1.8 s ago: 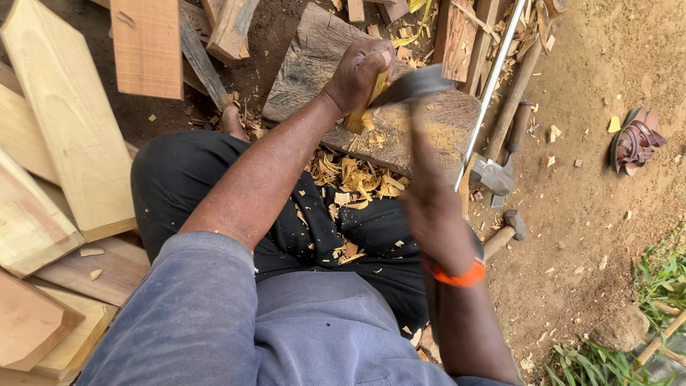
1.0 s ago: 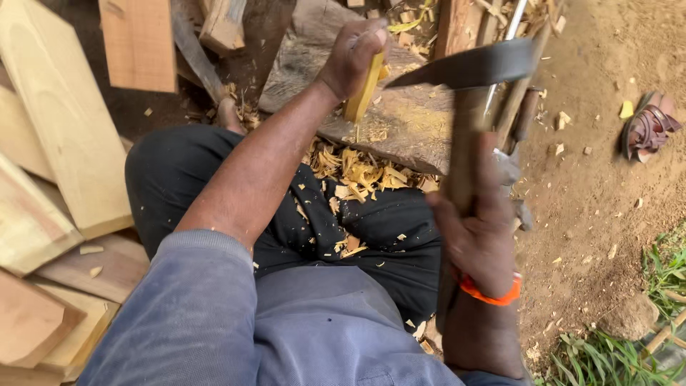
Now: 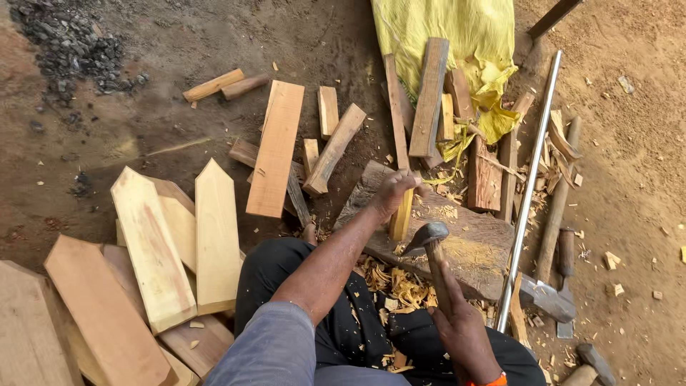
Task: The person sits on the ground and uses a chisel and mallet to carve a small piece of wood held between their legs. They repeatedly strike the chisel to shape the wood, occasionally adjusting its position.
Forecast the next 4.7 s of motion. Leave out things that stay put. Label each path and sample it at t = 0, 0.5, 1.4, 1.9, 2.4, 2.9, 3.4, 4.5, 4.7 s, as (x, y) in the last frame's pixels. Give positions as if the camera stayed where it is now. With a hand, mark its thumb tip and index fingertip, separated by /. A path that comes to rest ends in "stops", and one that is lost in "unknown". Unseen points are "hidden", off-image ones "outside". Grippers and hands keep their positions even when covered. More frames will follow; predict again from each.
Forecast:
adze with a wooden handle: (437, 268) (483, 247) (474, 260) (446, 266) (440, 252) (438, 247) (447, 246) (431, 265) (482, 257)
small yellow wood piece: (402, 212) (404, 207) (402, 219) (401, 218) (402, 217) (399, 216) (401, 219) (405, 227) (403, 220)
left hand: (417, 177)/(419, 185) (409, 175)/(416, 192) (416, 185)/(412, 197) (412, 187)/(415, 197) (418, 194)/(414, 202) (411, 187)/(408, 198) (413, 187)/(411, 199) (424, 197)/(422, 205) (416, 189)/(414, 200)
right hand: (428, 307)/(445, 255) (464, 303)/(495, 250) (455, 305)/(482, 255) (436, 301)/(454, 249) (432, 289)/(444, 232) (429, 289)/(435, 231) (440, 288)/(453, 235) (427, 296)/(437, 240) (455, 306)/(474, 255)

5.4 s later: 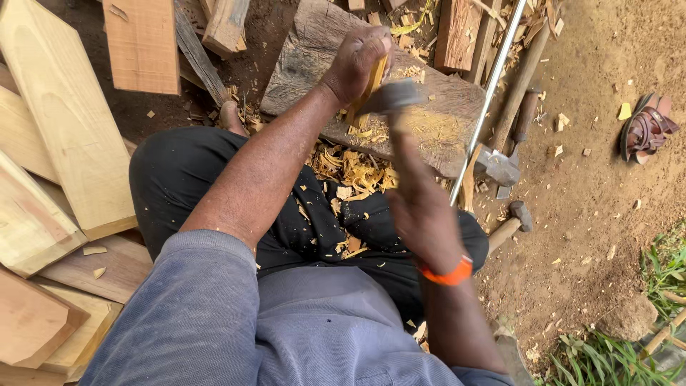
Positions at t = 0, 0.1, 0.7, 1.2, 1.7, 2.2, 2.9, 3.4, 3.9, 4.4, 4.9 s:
adze with a wooden handle: (405, 150) (401, 162) (444, 142) (436, 136) (405, 158) (465, 150) (410, 145) (431, 172) (445, 188) stops
small yellow wood piece: (370, 89) (369, 95) (367, 91) (367, 87) (371, 81) (372, 82) (379, 103) (387, 110) (346, 118) (347, 114) (350, 107)
left hand: (385, 45)/(383, 64) (382, 40)/(390, 46) (396, 44)/(395, 62) (389, 37)/(383, 61) (395, 30)/(390, 56) (389, 39)/(386, 59) (420, 68)/(399, 75) (429, 122)/(388, 104) (391, 90)/(358, 90) (395, 79)/(354, 85) (401, 76)/(358, 82)
right hand: (397, 195)/(414, 135) (397, 194)/(407, 131) (419, 193)/(454, 132) (413, 188)/(445, 121) (390, 194)/(413, 137) (441, 206)/(490, 151) (396, 189)/(427, 131) (388, 210)/(406, 177) (302, 162)/(291, 145) (306, 181)/(286, 163) (304, 159)/(293, 145)

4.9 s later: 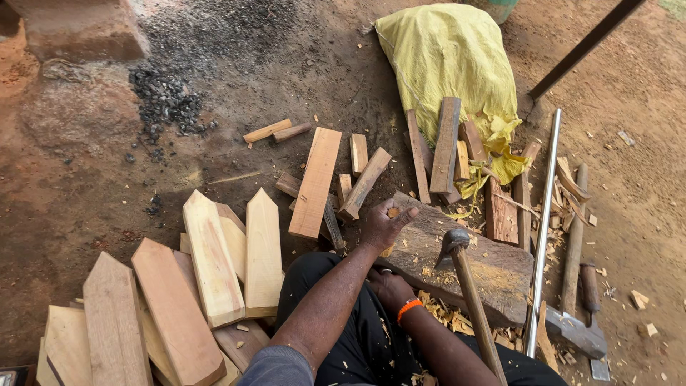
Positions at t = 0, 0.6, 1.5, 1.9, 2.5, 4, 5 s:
small yellow wood piece: (389, 234) (388, 234) (384, 230) (388, 228) (385, 240) (383, 229) (383, 221)
left hand: (413, 212)/(394, 222) (414, 211)/(399, 218) (406, 205)/(397, 212) (403, 204)/(397, 205) (393, 214)/(390, 216) (402, 203)/(387, 215) (401, 206)/(377, 203)
right hand: (370, 291)/(364, 281) (371, 289)/(367, 281) (374, 291)/(367, 281) (388, 295)/(380, 278) (465, 292)/(469, 271) (369, 291)/(361, 279) (455, 306)/(455, 290)

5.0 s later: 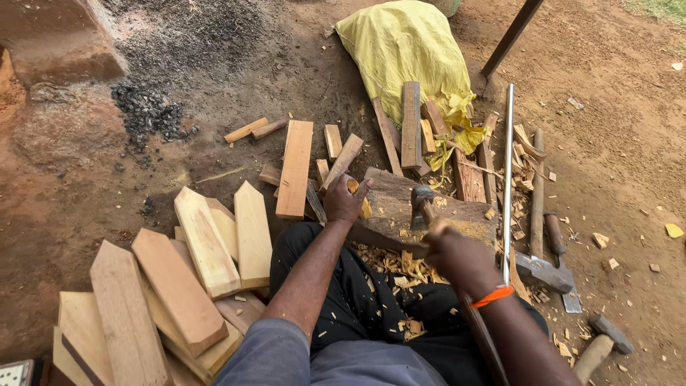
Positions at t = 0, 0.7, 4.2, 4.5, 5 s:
adze with a wooden handle: (435, 227) (428, 243) (444, 289) (446, 293) (456, 339)
left hand: (371, 181)/(351, 184) (369, 188)/(351, 185) (385, 266)/(378, 264) (365, 326)/(359, 320) (354, 302)/(347, 303)
right hand: (429, 256)/(429, 243) (446, 292)/(434, 250) (440, 302)/(446, 274) (442, 297)/(449, 285) (440, 295)/(446, 288)

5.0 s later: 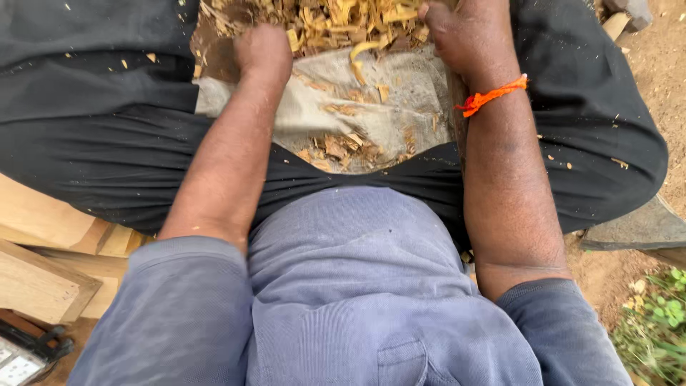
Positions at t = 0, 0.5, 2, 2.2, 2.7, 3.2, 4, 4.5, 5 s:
adze with a wooden handle: (457, 96) (450, 77) outside outside outside outside outside outside outside
left hand: (280, 53)/(271, 58) (333, 44)/(342, 21) outside outside outside outside outside outside outside
right hand: (425, 8)/outside (426, 10)/outside (545, 77)/outside (465, 68)/outside (439, 57)/outside (433, 25)/outside (375, 9)/outside (377, 0)/outside outside

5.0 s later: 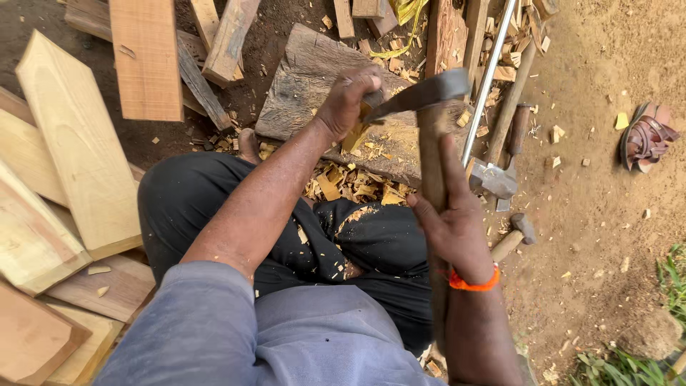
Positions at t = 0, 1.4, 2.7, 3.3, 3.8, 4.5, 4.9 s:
adze with a wooden handle: (433, 152) (459, 166) (456, 135) (513, 130) (464, 131) (437, 132) (475, 136)
small yellow wood piece: (360, 122) (374, 120) (370, 117) (365, 114) (363, 108) stops
left hand: (375, 87)/(378, 101) (377, 72)/(377, 84) (380, 69)/(383, 85) (377, 75)/(378, 89) (373, 65)/(378, 80) (366, 57)/(374, 74) (366, 62)/(374, 78)
right hand: (428, 202)/(477, 137) (434, 205)/(473, 154) (436, 189)/(480, 125) (450, 201)/(494, 137) (434, 191)/(484, 122) (415, 188)/(446, 122) (434, 192)/(480, 130)

